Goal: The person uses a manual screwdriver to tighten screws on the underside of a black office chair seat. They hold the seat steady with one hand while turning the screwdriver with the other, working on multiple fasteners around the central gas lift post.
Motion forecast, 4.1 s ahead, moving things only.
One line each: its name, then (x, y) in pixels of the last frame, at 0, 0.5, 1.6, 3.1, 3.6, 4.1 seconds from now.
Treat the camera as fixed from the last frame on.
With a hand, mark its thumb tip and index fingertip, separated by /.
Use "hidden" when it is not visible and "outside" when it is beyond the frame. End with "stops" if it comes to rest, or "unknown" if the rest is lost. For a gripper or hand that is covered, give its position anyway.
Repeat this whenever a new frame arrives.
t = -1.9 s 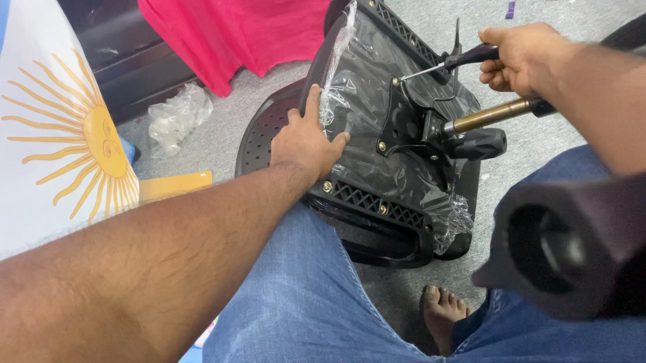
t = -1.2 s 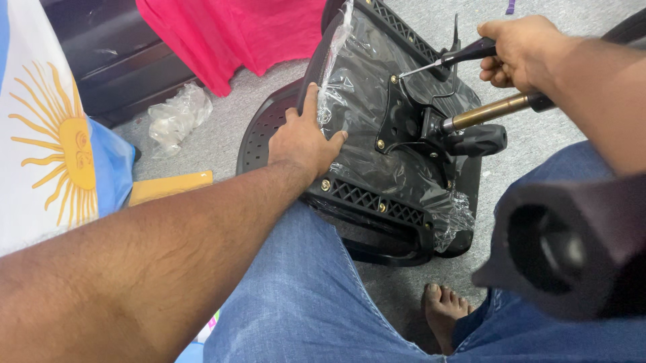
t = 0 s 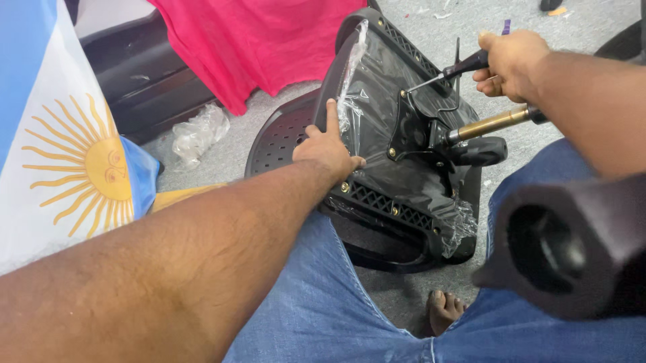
black-handled screwdriver: (456, 70) (456, 74) (449, 66) (447, 65) (452, 68) (443, 60)
clear plastic seat wrap: (380, 129) (380, 129) (380, 129) (378, 128) (379, 144) (377, 139)
left hand: (365, 164)/(325, 97) (359, 172)/(329, 103) (356, 163)/(329, 107) (383, 170)/(379, 159) (401, 202)/(398, 198) (391, 184)/(391, 170)
right hand: (483, 35)/(487, 56) (478, 47)/(478, 62) (479, 32)/(475, 51) (474, 31)/(469, 52) (472, 35)/(469, 56) (464, 26)/(463, 50)

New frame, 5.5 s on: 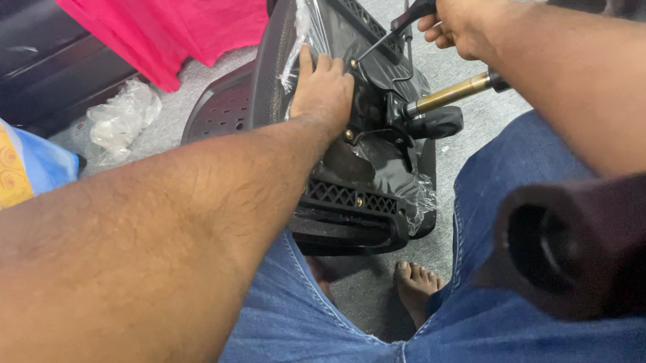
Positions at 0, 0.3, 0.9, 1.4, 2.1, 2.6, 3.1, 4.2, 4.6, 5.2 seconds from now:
black-handled screwdriver: (402, 22) (397, 28) (395, 35) (402, 26) (392, 41) (401, 35) (397, 34) (373, 38) stops
black office chair seat: (353, 116) (349, 117) (346, 116) (350, 120) (346, 131) (351, 127) (345, 120) (342, 130) stops
clear plastic seat wrap: (341, 113) (331, 112) (323, 113) (326, 117) (324, 132) (328, 125) (323, 124) (323, 124) (323, 124) (328, 135)
left hand: (343, 96)/(340, 80) (346, 93)/(330, 92) (344, 135)/(333, 138) (322, 113)/(327, 64) (327, 102)/(317, 96) (329, 157)/(333, 133) (307, 211)/(323, 160) (301, 208)/(314, 166) (302, 208)/(314, 164) (333, 163)/(326, 144)
right hand: outside/(424, 12) outside/(421, 16) (408, 23)/(411, 15) outside/(430, 0) outside/(419, 12) outside/(430, 14) (415, 5)/(419, 25) (386, 9)/(395, 10) (385, 13)/(394, 13) (383, 31)/(380, 9)

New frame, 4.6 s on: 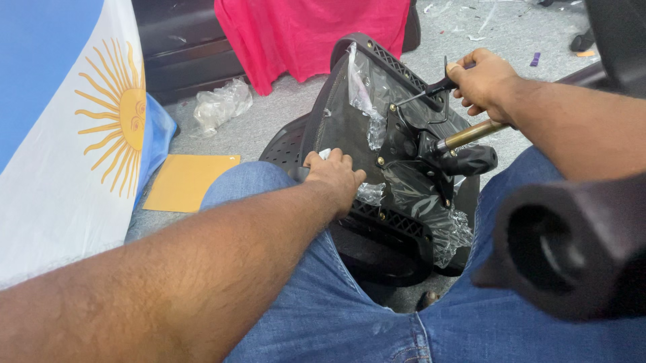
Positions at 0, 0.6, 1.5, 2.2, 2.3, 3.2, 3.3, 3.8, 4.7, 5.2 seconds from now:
black-handled screwdriver: (436, 88) (437, 84) (428, 102) (422, 88) (446, 79) (523, 75) (529, 71) (537, 60) hidden hidden
black office chair seat: (389, 153) (388, 154) (388, 150) (385, 147) (384, 147) (376, 146) (377, 146) (377, 139) (356, 92) (438, 118)
clear plastic seat wrap: (373, 147) (376, 154) (371, 161) (366, 156) (363, 156) (362, 154) (362, 155) (360, 150) (362, 99) (354, 97)
left hand: (336, 210)/(356, 177) (373, 179)/(372, 163) (376, 184)/(349, 217) (373, 179)/(330, 219) (366, 176)/(329, 222) (368, 172)/(339, 219) (373, 171)/(347, 208) (368, 167)/(356, 198) (336, 99)/(328, 116) (308, 68)/(313, 94)
right hand: (451, 70)/(458, 72) (445, 83)/(447, 65) (425, 111)/(423, 103) (408, 95)/(415, 85) (429, 68)/(440, 76) (591, 61)/(574, 77) (584, 33)/(580, 62) outside/(584, 17) (522, 5)/outside (524, 8)/outside

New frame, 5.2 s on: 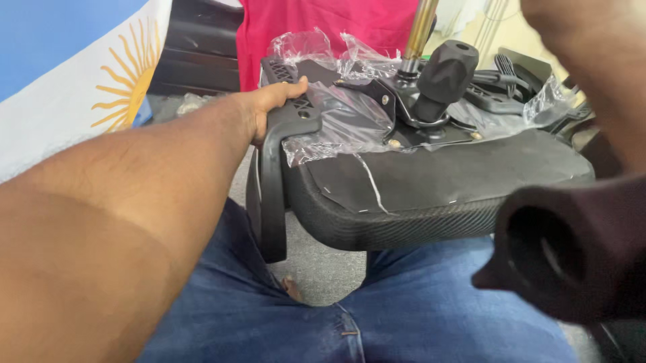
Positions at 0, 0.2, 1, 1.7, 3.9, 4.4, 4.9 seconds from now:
black-handled screwdriver: hidden (499, 63) (436, 97) (452, 146) (374, 74) (368, 80) (359, 82)
black office chair seat: (414, 146) (409, 152) (366, 126) (372, 156) (373, 153) (376, 166) (379, 167)
clear plastic seat wrap: (345, 116) (340, 117) (300, 102) (310, 118) (325, 138) (326, 141) (321, 146)
left hand: (309, 83)/(310, 107) (309, 78)/(305, 103) (270, 136)/(247, 147) (258, 149)/(223, 149) (326, 122)/(302, 92) (315, 141)/(307, 130) (341, 156)/(325, 167)
right hand: (491, 70)/(500, 64) (486, 80)/(495, 73) (413, 111)/(409, 53) (422, 143)/(409, 111) outside/(375, 9) outside/(355, 3) outside/(343, 17)

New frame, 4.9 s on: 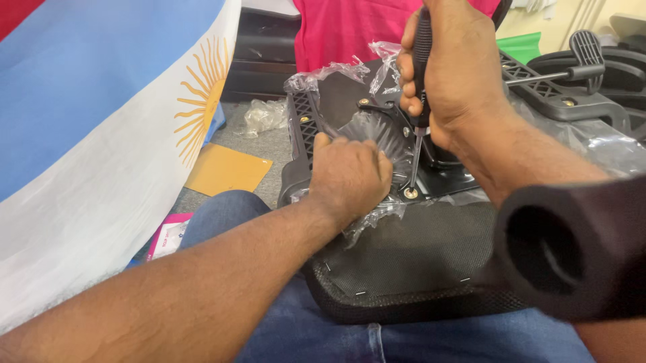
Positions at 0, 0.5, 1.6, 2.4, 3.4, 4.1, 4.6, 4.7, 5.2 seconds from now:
black-handled screwdriver: (421, 96) (429, 92) (431, 104) (430, 102) (431, 89) (419, 83) (460, 83) (451, 84) (448, 87)
black office chair seat: (429, 176) (420, 172) (430, 173) (424, 170) (417, 171) (421, 169) (424, 164) (426, 162) (428, 170)
clear plastic seat wrap: (376, 151) (373, 144) (390, 146) (385, 161) (389, 157) (391, 153) (396, 135) (397, 132) (410, 153)
left hand: (394, 162)/(376, 171) (368, 154)/(356, 132) (400, 174)/(383, 183) (407, 191)/(389, 197) (387, 173)/(383, 166) (390, 147)/(385, 142) (394, 128)/(380, 122) (396, 129)/(381, 117) (400, 149)/(409, 137)
right hand: outside/(414, 40) outside/(422, 14) outside/(429, 34) outside/(430, 29) outside/(428, 15) outside/(411, 21) outside/(474, 26) outside/(461, 17) outside/(458, 12)

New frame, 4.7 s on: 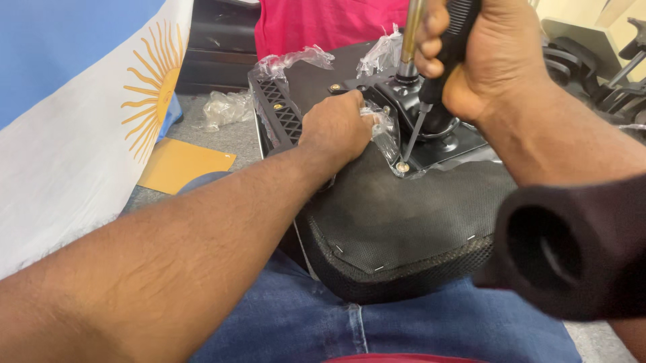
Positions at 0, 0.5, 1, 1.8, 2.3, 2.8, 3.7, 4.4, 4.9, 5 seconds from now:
black-handled screwdriver: (437, 76) (432, 78) (428, 61) (445, 68) (445, 66) (446, 68) (440, 63) (396, 54) (382, 56) (383, 60)
black office chair seat: (404, 153) (406, 161) (412, 150) (415, 151) (407, 153) (402, 147) (405, 154) (395, 150) (380, 154) (378, 152)
clear plastic seat wrap: (378, 123) (391, 144) (382, 129) (388, 131) (392, 135) (391, 134) (362, 147) (331, 121) (314, 119) (310, 118)
left hand: (376, 120)/(361, 107) (381, 140)/(389, 128) (396, 142)/(403, 125) (416, 141)/(413, 132) (411, 146)/(408, 134) (405, 151)/(406, 138) (406, 287)/(398, 179) (282, 239)/(328, 154) (371, 158)/(346, 128) (375, 155)/(353, 136)
right hand: outside/(450, 8) outside/(446, 3) outside outside outside outside/(449, 7) outside outside outside outside

